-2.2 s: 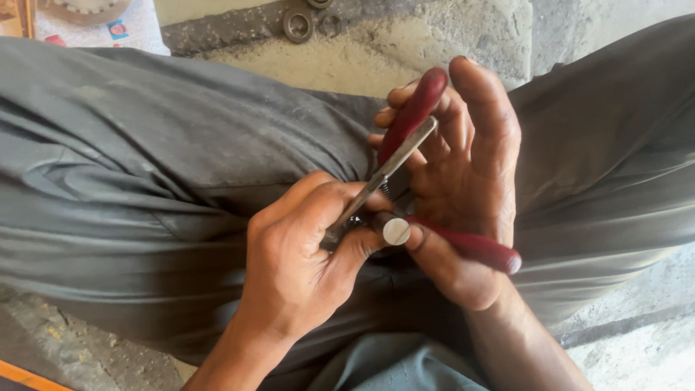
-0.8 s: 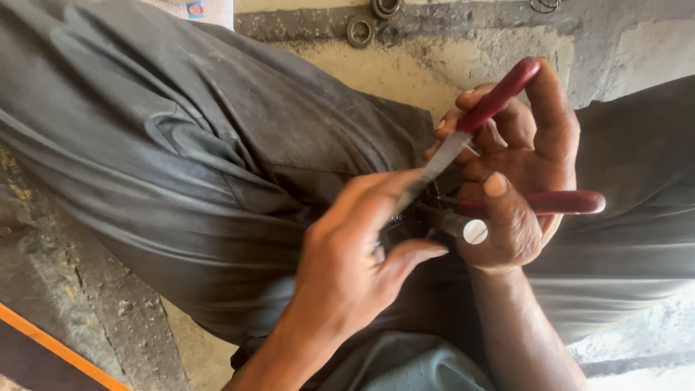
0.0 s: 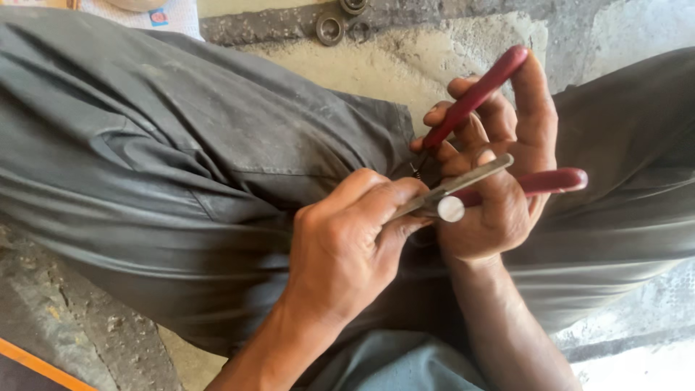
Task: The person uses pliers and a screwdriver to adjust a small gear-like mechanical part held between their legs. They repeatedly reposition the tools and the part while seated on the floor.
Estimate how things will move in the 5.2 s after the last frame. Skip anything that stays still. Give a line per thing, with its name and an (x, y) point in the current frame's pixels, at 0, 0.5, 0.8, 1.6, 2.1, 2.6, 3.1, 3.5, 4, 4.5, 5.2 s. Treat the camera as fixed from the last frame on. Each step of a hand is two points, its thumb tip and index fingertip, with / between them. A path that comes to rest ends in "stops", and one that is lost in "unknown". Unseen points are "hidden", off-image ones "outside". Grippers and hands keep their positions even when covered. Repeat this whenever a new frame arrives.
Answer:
red-handled circlip pliers: (443, 165) (450, 162) (451, 165) (441, 157) (442, 151) (447, 163) (430, 167) (447, 183) (443, 156) (446, 149) (451, 148)
green-handled flat screwdriver: (391, 217) (356, 217) (360, 219) (364, 223) (368, 221) (369, 219) (377, 219) (349, 233) (392, 218) (375, 223) (369, 231)
steel shaft with small gear: (434, 207) (401, 199) (405, 201) (405, 209) (410, 210) (415, 206) (425, 207) (415, 221) (438, 215) (421, 211) (412, 222)
left hand: (422, 207)/(420, 183) (410, 213)/(403, 182) (415, 212)/(410, 180) (420, 212)/(414, 185) (427, 212)/(416, 186) (424, 211)/(416, 182) (418, 211)/(415, 180) (394, 231)/(384, 194) (443, 226)/(443, 190) (431, 218)/(432, 190) (412, 229)/(427, 199)
right hand: (480, 157)/(524, 62) (509, 147)/(559, 48) (502, 141)/(552, 49) (476, 127)/(490, 49) (481, 110)/(499, 50) (472, 146)/(506, 85) (459, 208)/(512, 73) (473, 164)/(503, 103) (501, 143)/(521, 56) (495, 125)/(507, 43) (493, 127)/(500, 38)

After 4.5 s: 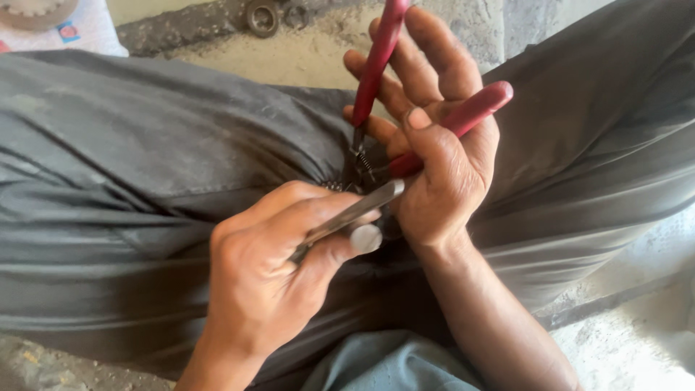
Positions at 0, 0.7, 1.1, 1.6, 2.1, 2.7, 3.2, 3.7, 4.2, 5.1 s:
red-handled circlip pliers: (376, 150) (382, 148) (374, 148) (372, 147) (363, 168) (344, 193) (340, 203) (389, 184) (397, 150) (365, 163)
green-handled flat screwdriver: (304, 245) (299, 255) (302, 255) (303, 255) (308, 252) (308, 242) (297, 260) (266, 311) (289, 232) (276, 248)
steel shaft with small gear: (354, 224) (349, 236) (354, 236) (354, 233) (358, 230) (364, 227) (352, 240) (369, 218) (364, 193) (329, 229)
left hand: (367, 230)/(362, 200) (352, 242)/(359, 210) (362, 245)/(362, 210) (356, 240)/(361, 206) (361, 237)/(358, 205) (367, 224)/(365, 185) (341, 247)/(327, 209) (304, 308)/(273, 248) (363, 225)/(328, 180) (348, 232)/(326, 205)
right hand: (419, 119)/(426, 19) (419, 121)/(419, 14) (405, 105)/(409, 15) (398, 115)/(400, 61) (401, 197)/(417, 117) (382, 260)/(411, 73) (370, 253)/(407, 84) (451, 200)/(434, 110) (395, 156)/(422, 39) (403, 121)/(412, 10)

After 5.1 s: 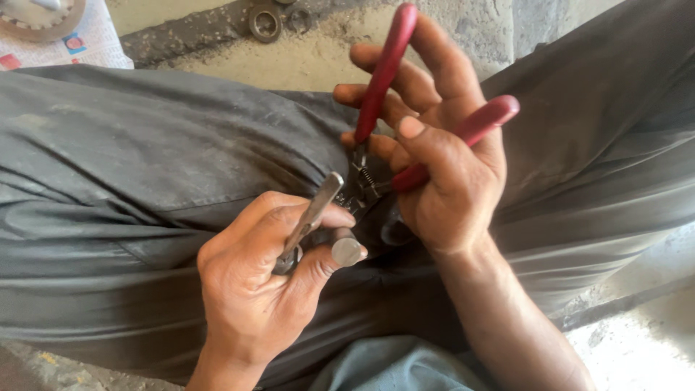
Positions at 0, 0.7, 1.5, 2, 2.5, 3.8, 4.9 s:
red-handled circlip pliers: (376, 168) (368, 154) (376, 169) (336, 199) (374, 216) hidden hidden
green-handled flat screwdriver: (289, 254) (292, 259) (300, 258) (305, 251) (286, 269) hidden (358, 213)
steel shaft with small gear: (341, 235) (346, 242) (353, 237) (360, 234) (343, 249) hidden (340, 196)
left hand: (360, 237)/(337, 211) (353, 243)/(344, 218) (365, 239)/(346, 212) (361, 232)/(347, 200) (351, 255)/(330, 221) unknown
right hand: (414, 127)/(420, 13) (367, 99)/(383, 31) (390, 179)/(411, 84) (372, 250)/(445, 84) (395, 200)/(445, 113) (394, 255)/(384, 187) (403, 284)/(404, 228)

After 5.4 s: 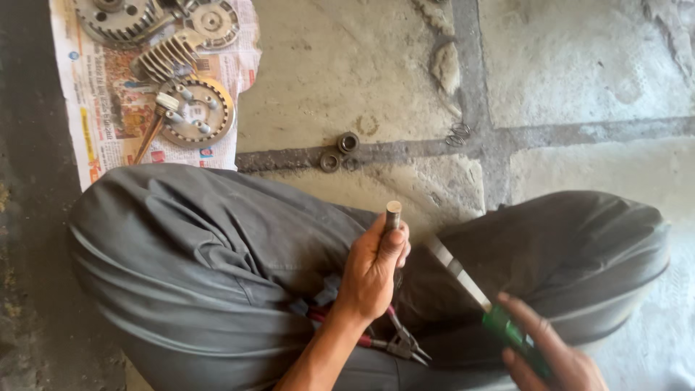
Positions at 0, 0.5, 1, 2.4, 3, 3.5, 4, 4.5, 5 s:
green-handled flat screwdriver: (489, 310) (470, 321) (468, 297) (472, 294) (466, 300) (454, 324) (447, 334) (467, 328) (456, 314)
steel shaft with small gear: (392, 241) (395, 223) (403, 224) (400, 222) (393, 223) (378, 218) (379, 223) (389, 225) (392, 224)
left hand: (402, 224)/(411, 237) (399, 213)/(410, 229) (409, 216)/(418, 231) (403, 219)/(415, 236) (399, 214)/(413, 228) (383, 204)/(397, 219) (375, 211)/(391, 221) (389, 216)/(405, 225) (396, 217)/(408, 231)
right hand: (516, 352)/(514, 306) (507, 359)/(484, 310) (496, 315)/(489, 290) (501, 313)/(478, 287) (499, 325)/(467, 288) (477, 352)/(454, 303) (463, 358)/(449, 311) (494, 359)/(466, 308) (479, 343)/(457, 297)

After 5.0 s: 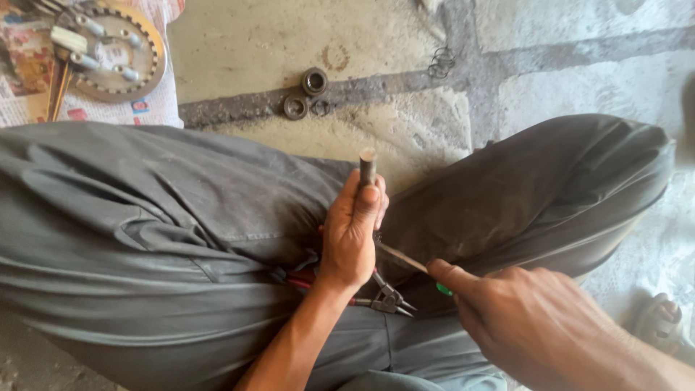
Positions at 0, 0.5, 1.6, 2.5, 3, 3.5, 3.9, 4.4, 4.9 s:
green-handled flat screwdriver: (443, 282) (437, 276) (445, 278) (445, 286) (441, 257) (434, 279) (428, 290) (434, 293) (438, 293)
steel shaft with small gear: (368, 195) (365, 197) (368, 197) (364, 200) (366, 197) (340, 179) (348, 183) (367, 204) (358, 200)
left hand: (372, 188)/(387, 202) (376, 189)/(387, 201) (372, 192)/(386, 201) (365, 198)/(380, 210) (365, 195)/(380, 207) (353, 179)/(363, 200) (341, 176)/(361, 193) (369, 245)/(371, 193) (371, 239)/(368, 185)
right hand: (468, 311)/(443, 265) (455, 287)/(427, 255) (465, 304)/(440, 261) (473, 318)/(442, 268) (481, 292)/(445, 253) (461, 308)/(431, 261) (453, 320)/(427, 270) (456, 321)/(429, 273) (453, 309)/(426, 267)

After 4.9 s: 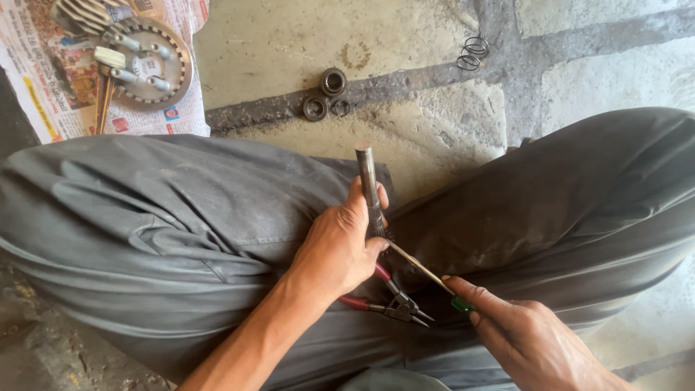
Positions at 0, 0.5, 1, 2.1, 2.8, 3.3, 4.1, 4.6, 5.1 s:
red-handled circlip pliers: (376, 295) (376, 295) (376, 295) (376, 295) (376, 295) (376, 295) (355, 299) (521, 307) (422, 207)
green-handled flat screwdriver: (459, 301) (461, 318) (463, 295) (433, 305) (437, 313) (464, 306) (428, 355) stops
steel shaft with small gear: (371, 201) (366, 196) (375, 174) (391, 165) (380, 161) (378, 181) (358, 192) (355, 202) (372, 235)
left hand: (385, 241)/(381, 187) (379, 236)/(375, 188) (370, 219)/(374, 180) (400, 203)/(377, 166) (389, 209)/(376, 176) (387, 218)/(381, 184) (379, 219)/(371, 195) (372, 225)/(365, 194) (377, 250)/(376, 225)
right hand: (474, 320)/(448, 273) (492, 344)/(454, 289) (494, 296)/(470, 260) (465, 303)/(451, 262) (463, 335)/(452, 274) (505, 333)/(484, 279) (371, 284)/(368, 252) (545, 313)/(547, 295) (419, 207)/(434, 150)

